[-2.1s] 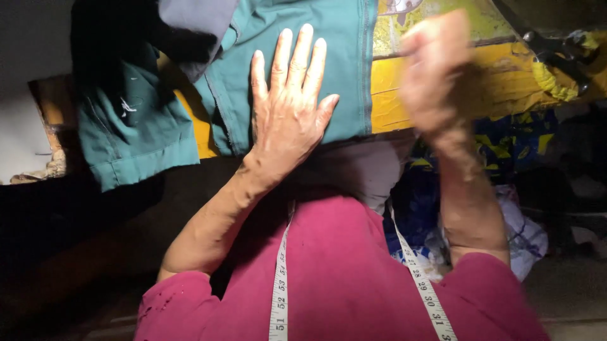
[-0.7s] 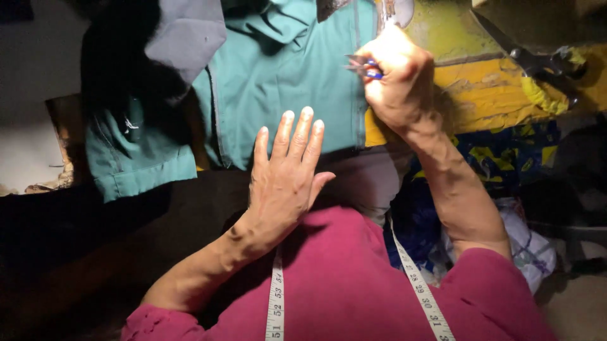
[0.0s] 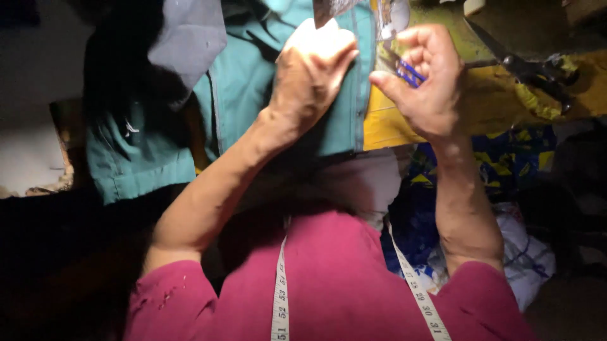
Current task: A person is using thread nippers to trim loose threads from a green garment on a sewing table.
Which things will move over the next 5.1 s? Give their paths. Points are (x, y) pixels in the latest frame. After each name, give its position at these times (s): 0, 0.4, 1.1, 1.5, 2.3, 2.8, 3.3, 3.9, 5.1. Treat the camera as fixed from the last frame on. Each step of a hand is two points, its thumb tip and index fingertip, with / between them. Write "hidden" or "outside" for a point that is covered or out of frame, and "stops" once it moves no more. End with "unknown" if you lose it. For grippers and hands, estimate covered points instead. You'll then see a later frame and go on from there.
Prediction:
green garment: (261, 85) (257, 88) (256, 85) (254, 85) (272, 102) (274, 102) (266, 107) (269, 111) (266, 103)
blue thread nippers: (400, 68) (378, 71) (372, 77) (364, 36) (353, 110) (348, 133) (345, 139) (383, 71) (338, 120)
left hand: (356, 48)/(344, 54) (348, 40)/(340, 47) (337, 16)/outside (337, 15)/outside (317, 2)/outside (313, 33)/(302, 9) (314, 28)/(288, 13) outside/(310, 2) outside
right hand: (372, 74)/(401, 42) (360, 67)/(372, 68) (360, 78)/(374, 71) (359, 31)/(367, 37) (340, 114)/(362, 85) (351, 132)/(348, 116) (354, 132)/(337, 122) (359, 60)/(364, 68) (320, 108)/(334, 86)

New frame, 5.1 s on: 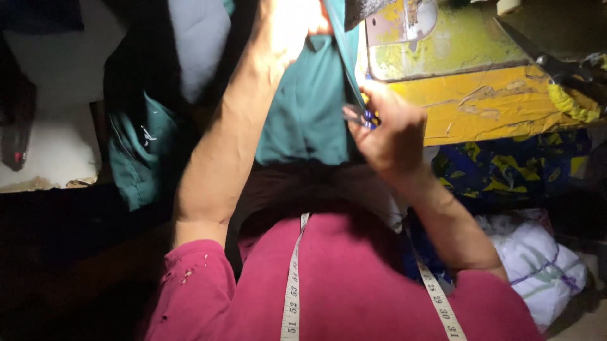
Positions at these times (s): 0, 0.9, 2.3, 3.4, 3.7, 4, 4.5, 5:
green garment: (289, 99) (294, 113) (299, 116) (291, 117) stops
blue thread nippers: (362, 117) (406, 80) (394, 90) (395, 66) (382, 68) (373, 75) (360, 74) (361, 77)
left hand: outside (351, 45)/(335, 42) (360, 65)/(350, 62) (345, 49)/(328, 65) stops
right hand: (344, 105)/(359, 83) (381, 64)/(385, 64) (357, 87)/(370, 73) (368, 59)/(365, 50) (373, 51)/(380, 66) (366, 63)/(377, 74) stops

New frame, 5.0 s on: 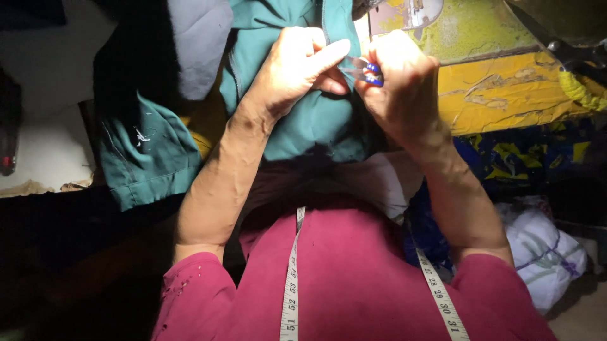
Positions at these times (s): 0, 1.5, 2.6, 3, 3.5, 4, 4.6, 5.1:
blue thread nippers: (365, 72) (390, 28) (375, 50) (371, 49) (384, 37) (359, 27) (377, 46) (401, 49)
left hand: (350, 44)/(326, 63) (349, 59)/(331, 65) (345, 42)/(336, 57) (345, 44)/(325, 63) (345, 44)/(332, 60) (346, 52)/(311, 64) (345, 43)/(318, 57) (345, 41)/(318, 56)
right hand: (369, 59)/(379, 72) (376, 28)/(386, 46) (362, 48)/(365, 43) (357, 47)/(363, 45) (362, 37)/(366, 42) (370, 24)/(377, 41) (354, 50)/(377, 57) (355, 51)/(380, 45)

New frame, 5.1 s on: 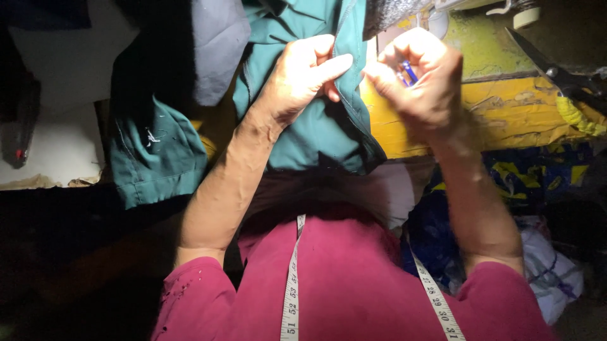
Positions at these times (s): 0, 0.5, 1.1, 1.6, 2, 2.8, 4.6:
green garment: (303, 123) (320, 118) (322, 115) (324, 116) (324, 118) (329, 113) (336, 113)
blue thread nippers: (406, 70) (429, 43) (436, 46) (440, 48) (408, 121) (401, 122) (403, 120)
left hand: (354, 60)/(328, 72) (368, 35)/(366, 34) (393, 50)/(386, 41) (384, 47)/(387, 38) (387, 48)/(388, 27) (383, 42)/(394, 20) (386, 40)/(387, 28)
right hand: (363, 69)/(386, 65) (392, 52)/(395, 61) (398, 50)/(417, 70) (403, 51)/(412, 78) (383, 105)/(398, 83) (388, 111)/(402, 93) (391, 109)/(403, 97)

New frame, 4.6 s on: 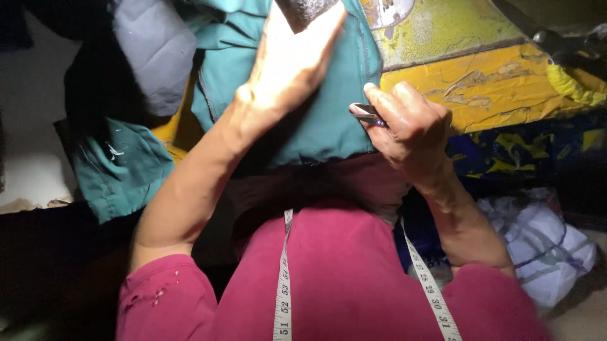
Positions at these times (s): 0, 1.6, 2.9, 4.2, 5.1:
green garment: (296, 114) (295, 123) (293, 120) (286, 106) (242, 92)
blue thread nippers: (369, 115) (368, 118) (371, 109) (369, 107) (377, 37)
left hand: (340, 28)/(339, 14) (354, 33)/(337, 47) (350, 51)/(366, 30) (348, 4)/outside (359, 69)/(337, 9)
right hand: (355, 104)/(367, 90) (354, 106)/(368, 94) (351, 106)/(356, 64) (349, 109)/(358, 69) (353, 40)/(363, 16)

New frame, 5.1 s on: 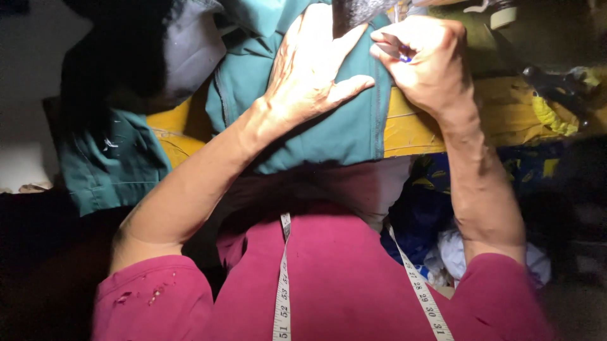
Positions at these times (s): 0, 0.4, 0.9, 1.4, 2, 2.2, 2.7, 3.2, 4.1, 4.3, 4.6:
green garment: (261, 90) (258, 90) (254, 90) (255, 87) (258, 87) (258, 87) (257, 86) (256, 84) (287, 102) (291, 100) (287, 94)
blue thread nippers: (395, 52) (390, 58) (367, 63) (405, 58) (392, 60) (393, 61) (392, 59) (389, 66) (384, 153) stops
left hand: (379, 80)/(365, 21) (375, 81)/(365, 20) (374, 72)/(362, 28) (370, 65)/(359, 30) (364, 24)/(346, 1) (363, 25)/outside (362, 27)/outside (358, 18)/outside (352, 22)/(324, 3) unknown
right hand: (372, 52)/(384, 32) (369, 50)/(377, 36) (353, 73)/(380, 54) (377, 66)/(401, 33) (377, 55)/(391, 54) (378, 53)/(391, 54) (379, 54)/(392, 56) (378, 61)/(392, 53) (368, 139)/(377, 111) (368, 144)/(375, 116) (373, 142)/(377, 119)

